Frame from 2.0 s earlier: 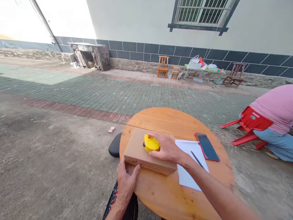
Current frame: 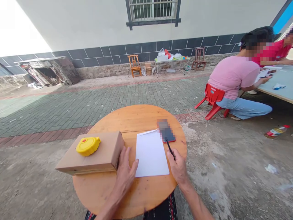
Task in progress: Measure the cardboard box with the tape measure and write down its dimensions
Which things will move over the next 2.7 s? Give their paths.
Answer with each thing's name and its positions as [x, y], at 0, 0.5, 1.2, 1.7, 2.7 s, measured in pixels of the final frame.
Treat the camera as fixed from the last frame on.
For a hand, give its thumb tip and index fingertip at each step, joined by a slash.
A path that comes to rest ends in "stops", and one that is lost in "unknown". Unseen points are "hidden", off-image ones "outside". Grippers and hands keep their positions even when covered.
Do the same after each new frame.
black pen: [170, 149] [179, 131] [168, 133] [170, 134] [143, 172]
white paper notepad: [152, 153] [152, 153] [154, 155] [155, 167] [153, 166]
left hand: [135, 158]/[130, 147] [144, 162]/[142, 150] [146, 166]/[145, 153] [146, 179]/[145, 162] [146, 172]/[153, 174]
right hand: [169, 151]/[167, 152] [178, 134]/[176, 133] [165, 139]/[172, 132] [168, 140]/[174, 134] [149, 182]/[149, 163]

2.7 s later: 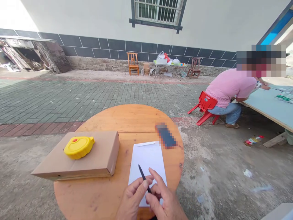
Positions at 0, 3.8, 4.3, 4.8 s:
black pen: [144, 179] hidden hidden [178, 198]

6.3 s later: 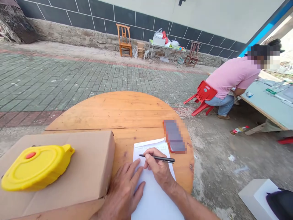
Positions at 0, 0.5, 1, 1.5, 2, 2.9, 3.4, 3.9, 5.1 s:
black pen: [157, 158] [180, 156] [193, 174] [191, 175] [165, 164] [153, 156] stops
right hand: [146, 154]/[144, 157] [165, 149]/[163, 150] [178, 163]/[175, 166] [177, 165]/[173, 168] [151, 158]/[150, 161] [140, 153]/[140, 157] stops

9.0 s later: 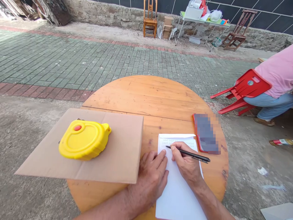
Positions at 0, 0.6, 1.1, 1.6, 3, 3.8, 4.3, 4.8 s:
yellow tape measure: [84, 139] [84, 139] [84, 139] [84, 139] [84, 139] [84, 139] [82, 140] [98, 136]
black pen: [188, 153] [191, 154] [189, 154] [189, 154] [186, 176] stops
left hand: [164, 169]/[169, 160] [164, 170]/[169, 161] [164, 169]/[169, 161] [164, 169]/[169, 161] [163, 202]/[163, 179] unknown
right hand: [173, 146]/[171, 150] [175, 146]/[173, 150] [173, 146]/[171, 150] [174, 146]/[172, 150] [207, 197]/[202, 180] unknown

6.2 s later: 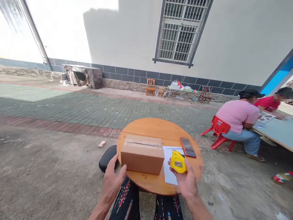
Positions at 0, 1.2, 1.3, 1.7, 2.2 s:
yellow tape measure: [178, 163] [178, 146] [178, 145] [185, 148] [178, 153]
left hand: [124, 164]/[120, 154] [126, 139]/[120, 145] [127, 140]/[120, 147] [130, 141]/[121, 147] [130, 141]/[122, 147]

